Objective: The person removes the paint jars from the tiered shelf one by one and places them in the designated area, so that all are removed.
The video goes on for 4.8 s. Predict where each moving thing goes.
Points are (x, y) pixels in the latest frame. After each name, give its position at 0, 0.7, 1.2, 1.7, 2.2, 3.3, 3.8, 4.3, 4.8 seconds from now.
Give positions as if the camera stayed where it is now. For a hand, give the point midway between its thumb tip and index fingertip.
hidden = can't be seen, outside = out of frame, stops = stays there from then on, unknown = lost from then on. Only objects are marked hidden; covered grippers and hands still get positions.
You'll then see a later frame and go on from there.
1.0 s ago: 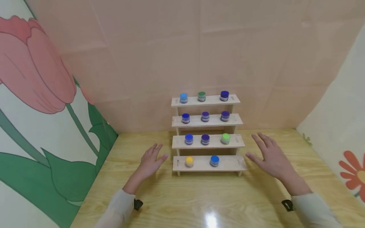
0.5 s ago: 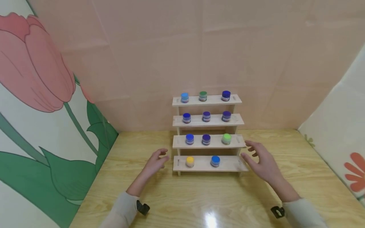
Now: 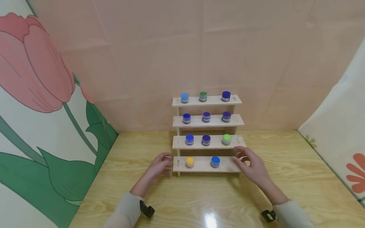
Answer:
blue paint jar: (215, 162) (215, 162) (215, 162) (215, 161) (215, 162) (235, 159) (246, 158) (256, 154) (259, 149)
right hand: (241, 154) (230, 157) (226, 160) (221, 161) (221, 161) (240, 159) (252, 157) (262, 153) (265, 147)

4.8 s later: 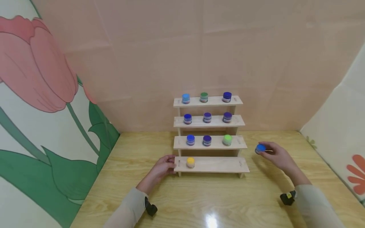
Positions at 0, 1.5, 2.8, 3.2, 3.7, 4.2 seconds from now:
right hand: (266, 148) (263, 141) (240, 151) (224, 156) (211, 158) (201, 160)

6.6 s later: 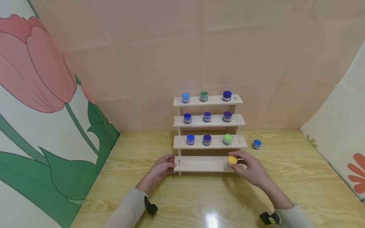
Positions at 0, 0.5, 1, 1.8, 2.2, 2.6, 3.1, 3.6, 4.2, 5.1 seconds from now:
yellow paint jar: (232, 161) (250, 159) (264, 154) (270, 145) stops
right hand: (236, 160) (255, 158) (268, 152) (275, 143) (273, 142) (273, 141) (273, 141) (275, 136) (263, 133) (242, 137)

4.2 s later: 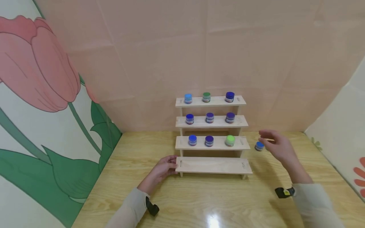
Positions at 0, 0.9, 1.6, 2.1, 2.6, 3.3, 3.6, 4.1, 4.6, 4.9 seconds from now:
light green paint jar: (230, 141) (230, 141) (230, 141) (230, 140) (234, 140) (255, 141) (266, 142) (278, 142) (282, 144) (282, 145)
right hand: (266, 135) (245, 138) (237, 137) (236, 138) (239, 138) (261, 139) (272, 139) (283, 140) (287, 141) (288, 143)

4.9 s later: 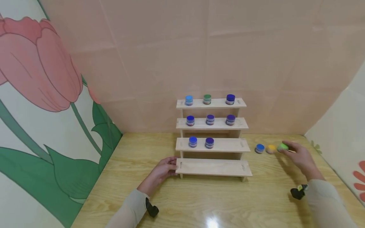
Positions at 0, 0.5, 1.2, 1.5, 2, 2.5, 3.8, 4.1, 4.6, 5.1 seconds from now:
right hand: (288, 146) (287, 145) (290, 145) (289, 138) (270, 136) (249, 139) (221, 139) (218, 140) stops

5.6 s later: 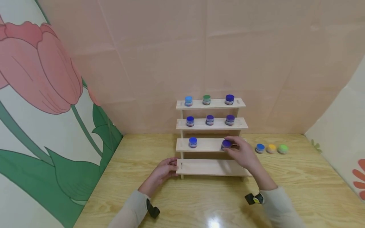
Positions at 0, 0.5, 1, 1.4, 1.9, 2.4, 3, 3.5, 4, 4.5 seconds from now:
dark purple paint jar: (226, 146) (247, 147) (260, 149) (266, 152) (266, 156) (263, 158) stops
right hand: (232, 144) (252, 145) (266, 146) (270, 150) (271, 153) (268, 156) (268, 157) (268, 147) (253, 140) (233, 139)

